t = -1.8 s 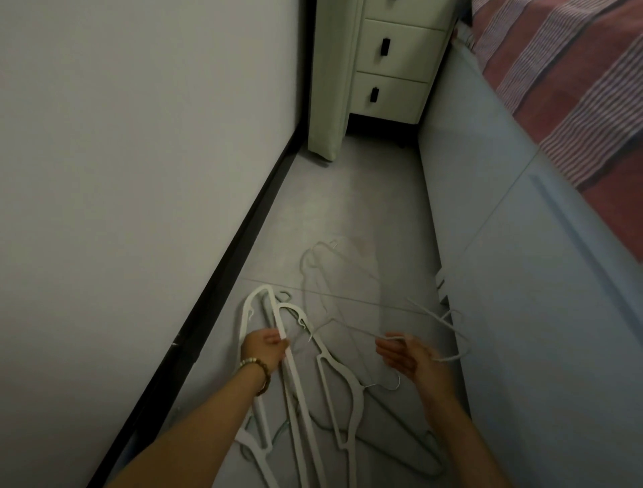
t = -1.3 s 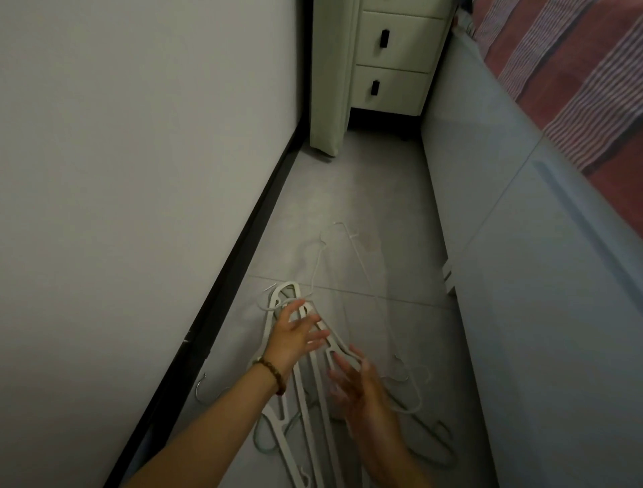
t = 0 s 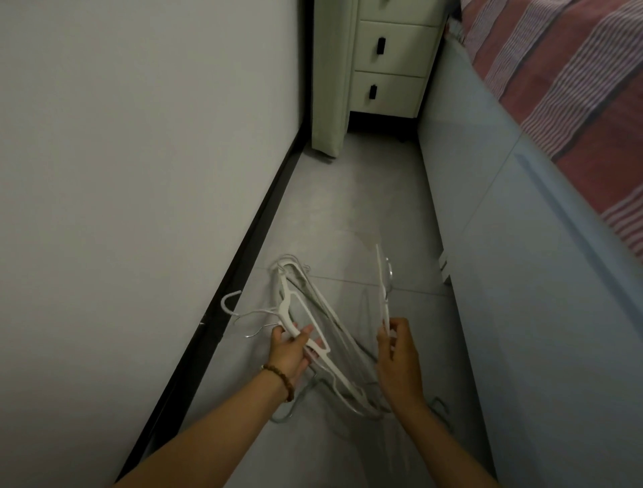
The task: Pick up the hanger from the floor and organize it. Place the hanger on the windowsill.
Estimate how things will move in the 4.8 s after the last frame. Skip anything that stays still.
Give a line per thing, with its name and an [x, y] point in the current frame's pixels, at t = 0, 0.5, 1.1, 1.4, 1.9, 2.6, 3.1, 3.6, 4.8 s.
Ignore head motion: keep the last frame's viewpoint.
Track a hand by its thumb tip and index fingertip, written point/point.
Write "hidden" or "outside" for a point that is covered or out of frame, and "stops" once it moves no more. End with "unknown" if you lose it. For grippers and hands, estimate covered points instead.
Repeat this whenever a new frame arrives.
bunch of mostly white hangers: [316, 337] [359, 352] [374, 360] [373, 357] [370, 359] [406, 297] [355, 329] [370, 284] hidden
green wire hanger: [337, 367] [337, 367] [337, 367] [337, 367] [332, 330] [328, 325] [349, 318] [361, 279] hidden
left hand: [312, 330]/[302, 321] [320, 309]/[354, 326] [296, 327]/[312, 350] [310, 348]/[283, 329] [306, 371]/[271, 350] [302, 258]/[314, 275] [332, 263]/[338, 279] [334, 260]/[324, 281] unknown
right hand: [382, 328]/[379, 334] [343, 351]/[355, 333] [374, 346]/[374, 343] [375, 349]/[373, 344] [371, 346]/[370, 342] [401, 279]/[402, 275] [337, 353]/[348, 334] [366, 293]/[372, 304] unknown

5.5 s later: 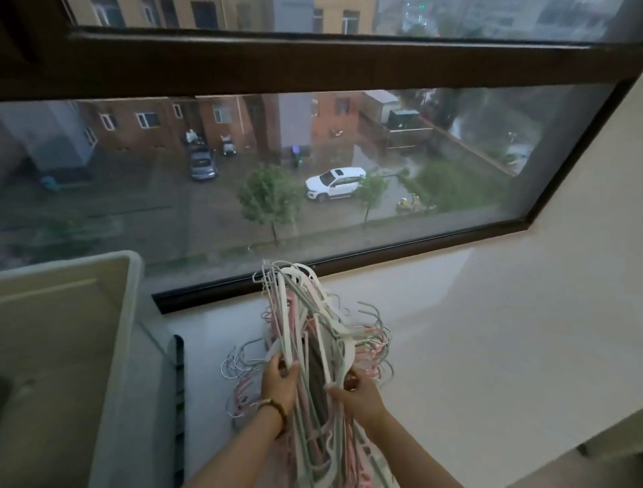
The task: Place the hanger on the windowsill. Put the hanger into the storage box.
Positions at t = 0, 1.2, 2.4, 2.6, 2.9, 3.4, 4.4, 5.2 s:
bunch of mostly white hangers: [313, 362] [327, 368] [193, 340] [34, 425] outside outside outside outside
left hand: [297, 361]/[290, 349] [329, 388]/[302, 366] [183, 329]/[179, 321] [34, 384]/[56, 364] outside outside outside [49, 344]/[80, 332]
right hand: [327, 388]/[334, 377] [328, 388]/[341, 389] [214, 312]/[234, 312] [82, 354]/[115, 338] outside outside outside [171, 361]/[202, 337]

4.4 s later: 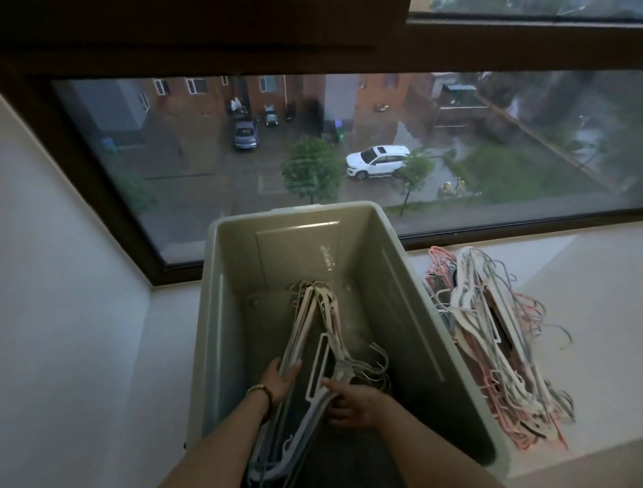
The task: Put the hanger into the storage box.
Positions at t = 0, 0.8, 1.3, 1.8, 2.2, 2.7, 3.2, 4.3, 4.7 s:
bunch of mostly white hangers: [306, 377] [324, 383] stops
bunch of white plastic hangers: [492, 337] [492, 337] [492, 337] [492, 337] [512, 335] [490, 339] [501, 334] [525, 252] [427, 242]
left hand: [301, 357]/[284, 358] [423, 256]/[413, 253] [510, 320]/[506, 344] [515, 333]/[501, 335] [494, 309]/[493, 313] [480, 331]/[481, 339] [528, 339]/[499, 330] [541, 249]/[541, 254] [442, 229]/[437, 238]
right hand: [316, 385]/[326, 389] [501, 278]/[484, 269] [542, 331]/[541, 329] [545, 331]/[534, 328] [544, 301]/[539, 300] [524, 334]/[527, 324] [530, 345]/[528, 345] [591, 251]/[569, 264] [484, 225]/[455, 206]

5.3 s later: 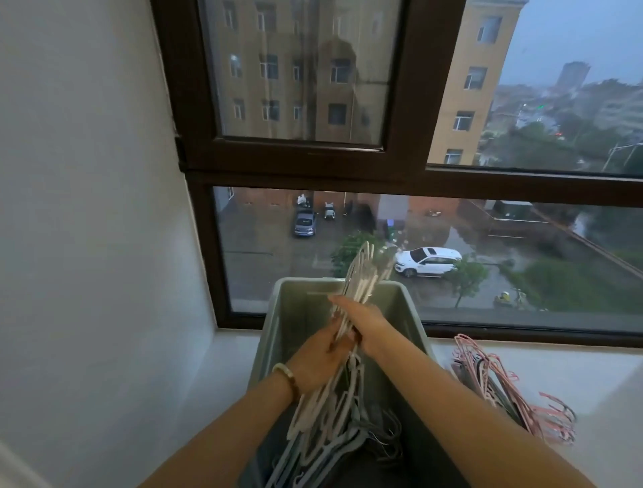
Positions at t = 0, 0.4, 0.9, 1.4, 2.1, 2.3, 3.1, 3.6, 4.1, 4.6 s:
bunch of white plastic hangers: [340, 347] [349, 339] [340, 370] [334, 402] [332, 418] stops
bunch of pink wire hangers: [502, 392] [502, 392] [502, 392] [502, 392] [502, 392] [502, 392] [519, 436] [514, 446] [534, 366] [420, 331]
left hand: [357, 327]/[370, 321] [343, 329]/[349, 342] [327, 358]/[321, 338] [321, 386]/[314, 371] [364, 342]/[362, 345] [420, 329]/[417, 328] [499, 428]/[506, 448] [534, 462]/[519, 459] [527, 362]/[528, 367] [408, 325]/[413, 322]
right hand: [327, 300]/[332, 307] [359, 309]/[349, 315] [354, 371]/[351, 373] [344, 408]/[344, 411] [422, 355]/[417, 349] [489, 348]/[480, 346] [550, 438]/[543, 447] [544, 432]/[540, 438] [575, 360]/[561, 366] [447, 339]/[443, 341]

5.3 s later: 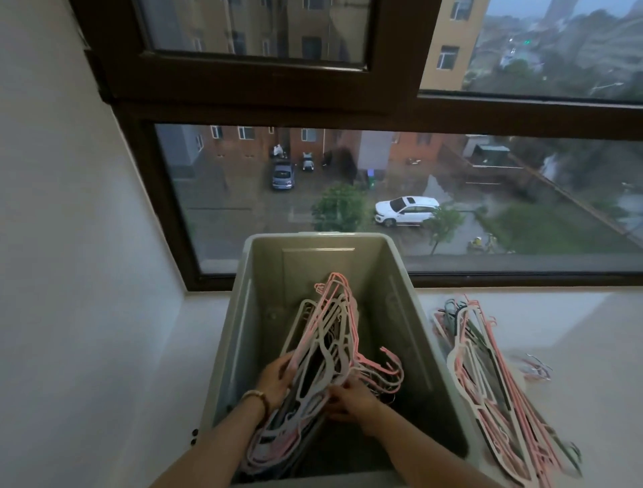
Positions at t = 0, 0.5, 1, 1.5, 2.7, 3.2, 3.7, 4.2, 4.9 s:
bunch of white, pink and black hangers: [492, 397] [492, 397] [492, 397] [494, 393] [507, 377] [550, 312] [482, 259] [327, 329] [310, 377]
left hand: [298, 359]/[305, 352] [329, 321]/[326, 315] [472, 294]/[464, 288] [483, 380]/[472, 388] [512, 360]/[514, 377] [569, 319]/[584, 338] [480, 260]/[488, 294] [306, 324]/[313, 345] [297, 342]/[292, 338]
right hand: [327, 384]/[326, 376] [365, 336]/[361, 331] [519, 328]/[510, 324] [532, 395]/[527, 395] [521, 406]/[520, 393] [593, 325]/[578, 323] [534, 282]/[527, 275] [360, 333]/[360, 324] [350, 370]/[346, 368]

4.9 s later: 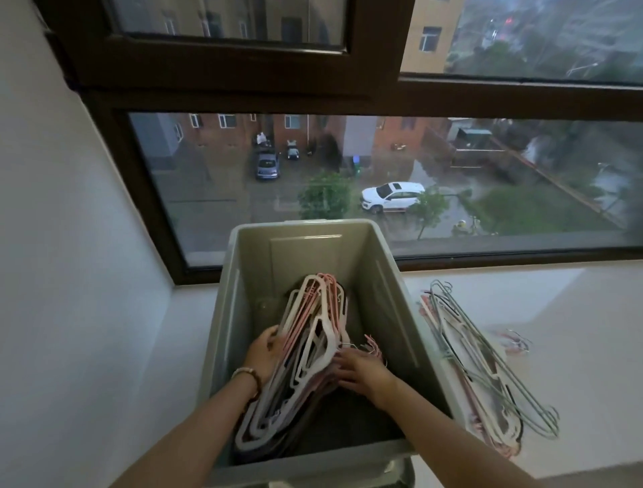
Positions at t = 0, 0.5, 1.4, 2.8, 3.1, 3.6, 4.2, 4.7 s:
bunch of white, pink and black hangers: [301, 362] [323, 335] stops
bunch of green and white hangers: [480, 367] [480, 367] [487, 366] [485, 370] [484, 375] [519, 330] [485, 261] [318, 330]
left hand: [287, 329]/[282, 325] [401, 281]/[392, 275] [477, 362]/[471, 380] [474, 369]/[477, 387] [477, 377]/[466, 396] [514, 335]/[503, 346] [464, 251]/[453, 262] [306, 311]/[304, 327]
right hand: [340, 352]/[336, 351] [457, 298]/[449, 295] [512, 380]/[511, 389] [501, 380]/[503, 376] [495, 390]/[492, 399] [533, 339]/[522, 356] [503, 272]/[480, 272] [324, 344]/[320, 344]

